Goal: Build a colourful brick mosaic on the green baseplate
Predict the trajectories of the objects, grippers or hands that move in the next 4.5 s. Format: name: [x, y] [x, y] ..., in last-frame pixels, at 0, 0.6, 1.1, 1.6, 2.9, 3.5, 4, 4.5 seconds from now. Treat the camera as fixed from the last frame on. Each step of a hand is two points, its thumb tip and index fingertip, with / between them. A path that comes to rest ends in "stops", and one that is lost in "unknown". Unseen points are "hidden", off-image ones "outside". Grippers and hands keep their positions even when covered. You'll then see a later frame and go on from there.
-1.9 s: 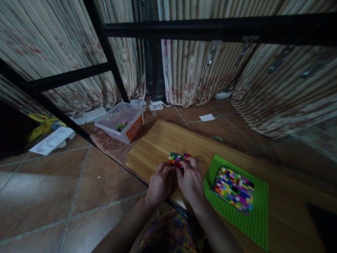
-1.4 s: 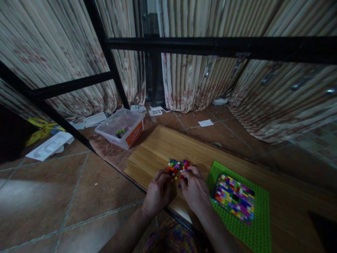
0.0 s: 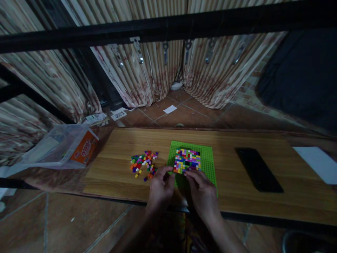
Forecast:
small purple brick: hidden hidden hidden hidden hidden hidden [147, 167] [193, 177]
left hand: [173, 175]/[174, 170] [175, 172]/[175, 167] [180, 171]/[176, 164] [181, 170]/[176, 163] [133, 181]/[135, 171] [134, 176]/[141, 169] [133, 175]/[138, 169] [172, 172]/[171, 163]
right hand: [190, 176]/[184, 173] [189, 176]/[185, 172] [187, 174]/[183, 172] [191, 173]/[189, 170] [157, 175]/[153, 174] [151, 164]/[149, 166] [149, 170]/[146, 171] [195, 180]/[193, 177]

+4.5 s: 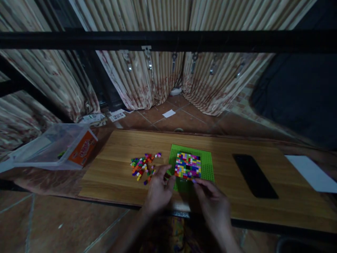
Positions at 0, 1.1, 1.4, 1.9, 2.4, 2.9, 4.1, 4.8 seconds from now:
small purple brick: [194, 181] [192, 174] [192, 173] hidden hidden hidden hidden hidden
left hand: [173, 176]/[173, 166] [187, 174]/[178, 163] [187, 175]/[178, 163] [154, 172]/[151, 163] [132, 167]/[135, 166] [175, 201]/[175, 199] [178, 174]/[178, 170] [178, 175]/[178, 171]
right hand: [196, 184]/[194, 181] [195, 179]/[192, 174] [195, 180]/[192, 174] [198, 185]/[198, 179] [197, 188]/[197, 181] [177, 205]/[173, 196] [195, 181]/[191, 172] [196, 181]/[191, 172]

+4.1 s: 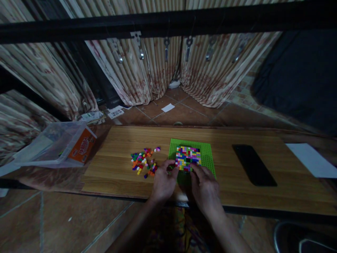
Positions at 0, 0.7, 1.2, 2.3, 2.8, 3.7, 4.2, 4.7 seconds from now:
left hand: [177, 167]/[177, 163] [177, 168]/[177, 164] [177, 167]/[176, 164] [181, 166]/[173, 157] [189, 166]/[178, 151] [182, 185]/[181, 167] [167, 202]/[166, 193] [138, 189]/[140, 178]
right hand: [194, 172]/[190, 164] [195, 172]/[190, 165] [194, 172]/[191, 166] [193, 173]/[191, 163] [194, 175]/[193, 163] [205, 175]/[204, 162] [175, 174]/[178, 156] [161, 181]/[159, 175]

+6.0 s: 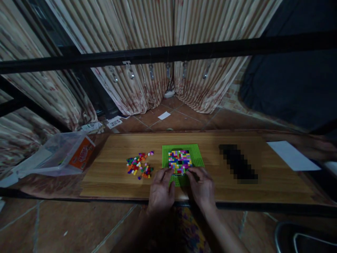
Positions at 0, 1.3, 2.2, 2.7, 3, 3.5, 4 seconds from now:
small yellow brick: hidden hidden hidden [159, 183] [187, 176] [186, 172] hidden
left hand: [172, 182]/[175, 171] [183, 182]/[188, 170] [139, 193]/[143, 181] [143, 190]/[146, 179] [159, 186]/[162, 175] [173, 183]/[177, 171] [182, 184]/[189, 172]
right hand: [188, 171]/[188, 170] [191, 174]/[188, 172] [150, 179]/[149, 177] [161, 185]/[157, 184] [188, 178]/[186, 176] [188, 174]/[188, 173] [189, 174]/[188, 173]

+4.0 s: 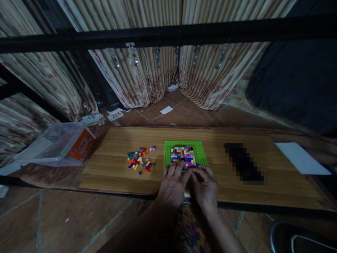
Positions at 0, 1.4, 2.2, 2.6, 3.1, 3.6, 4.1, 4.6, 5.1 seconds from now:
left hand: [184, 182]/[191, 169] [136, 186]/[139, 177] [139, 185]/[141, 175] [158, 180]/[162, 169] [167, 180]/[170, 167] [167, 179]/[170, 168] [167, 180]/[170, 168] [173, 180]/[174, 164] [151, 180]/[153, 167]
right hand: [192, 172]/[191, 170] [148, 175]/[149, 173] [150, 175]/[147, 176] [193, 171]/[193, 171] [193, 169]/[194, 169] [192, 168]/[192, 169] [194, 167]/[192, 169] [193, 166]/[192, 169] [189, 170]/[188, 171]

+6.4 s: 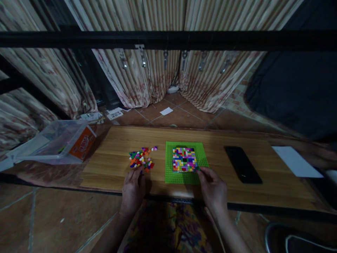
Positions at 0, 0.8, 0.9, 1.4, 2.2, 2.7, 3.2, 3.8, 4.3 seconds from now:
small orange-red brick: hidden hidden hidden hidden hidden hidden hidden [199, 174] [197, 168]
right hand: [199, 172]/[199, 170] [198, 170]/[194, 166] [198, 170]/[196, 166] [197, 165]/[197, 163] [200, 167]/[201, 166] [149, 174]/[143, 170] [156, 175]/[153, 177] [202, 176]/[199, 171] [200, 169]/[198, 167]

